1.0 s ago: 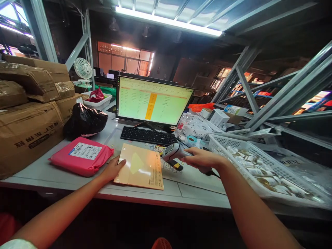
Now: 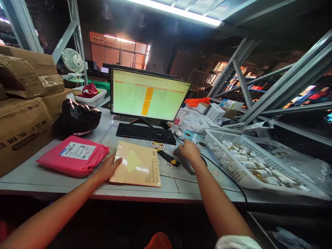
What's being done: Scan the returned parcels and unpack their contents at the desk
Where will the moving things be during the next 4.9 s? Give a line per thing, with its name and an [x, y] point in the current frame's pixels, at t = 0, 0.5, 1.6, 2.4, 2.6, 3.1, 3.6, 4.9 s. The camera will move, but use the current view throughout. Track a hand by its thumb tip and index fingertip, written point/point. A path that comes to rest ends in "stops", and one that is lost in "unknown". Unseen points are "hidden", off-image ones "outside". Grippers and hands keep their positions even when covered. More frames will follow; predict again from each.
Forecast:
flat yellow package: [136, 165] [136, 165] [134, 163] [135, 165] [134, 164] [135, 164] [135, 164] [156, 172]
gray barcode scanner: [184, 160] hidden [182, 151] [172, 146] [172, 146] [179, 149] hidden hidden
right hand: [180, 146]/[182, 144] [163, 143]/[161, 139] [181, 156]/[184, 156] [174, 156]/[184, 157] [174, 156]/[181, 156] [178, 155]/[182, 155] [163, 144]/[162, 139] [172, 168]/[187, 168]

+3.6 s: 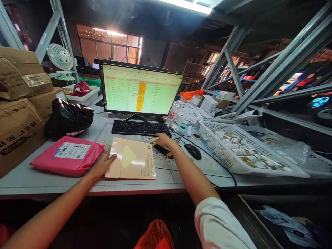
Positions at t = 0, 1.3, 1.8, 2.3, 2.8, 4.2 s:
flat yellow package: [131, 159] [150, 164] hidden hidden hidden hidden
gray barcode scanner: hidden hidden [181, 151] [181, 151] [175, 145] [176, 144]
pink mailer bag: [68, 156] [68, 156] [80, 157] [91, 158] [136, 164] [135, 164]
right hand: [158, 138]/[157, 133] [165, 160]/[180, 159] unknown

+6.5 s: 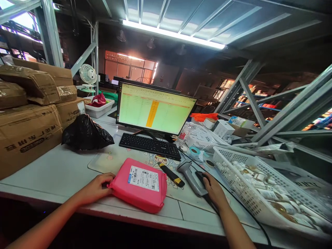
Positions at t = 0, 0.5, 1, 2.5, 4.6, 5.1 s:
pink mailer bag: [140, 184] [139, 186] [125, 185] [125, 186] hidden outside
white and blue product box: hidden hidden hidden hidden [105, 180] [129, 179]
black and yellow utility knife: [171, 175] [171, 175] [168, 171] [163, 176] [169, 187] [169, 187]
left hand: [117, 189]/[116, 191] [111, 185]/[118, 183] [114, 159]/[107, 167] [126, 182]/[126, 181] [90, 181]/[84, 167] [95, 162]/[92, 152]
right hand: [204, 178]/[202, 173] [209, 176]/[209, 170] [170, 180]/[171, 171] [160, 177]/[160, 167] unknown

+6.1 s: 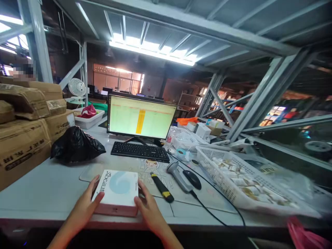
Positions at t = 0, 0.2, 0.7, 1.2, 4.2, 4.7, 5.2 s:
gray barcode scanner: [179, 177] [179, 177] [174, 168] [171, 164] [181, 180] stops
white and blue product box: [117, 192] [120, 187] [118, 180] [116, 174] hidden hidden hidden
left hand: [103, 184]/[99, 173] [107, 207]/[103, 181] [103, 198]/[100, 183] [98, 167]/[95, 186] unknown
right hand: [136, 191]/[138, 177] [168, 177]/[168, 169] [174, 176]/[179, 168] [171, 175]/[175, 176] unknown

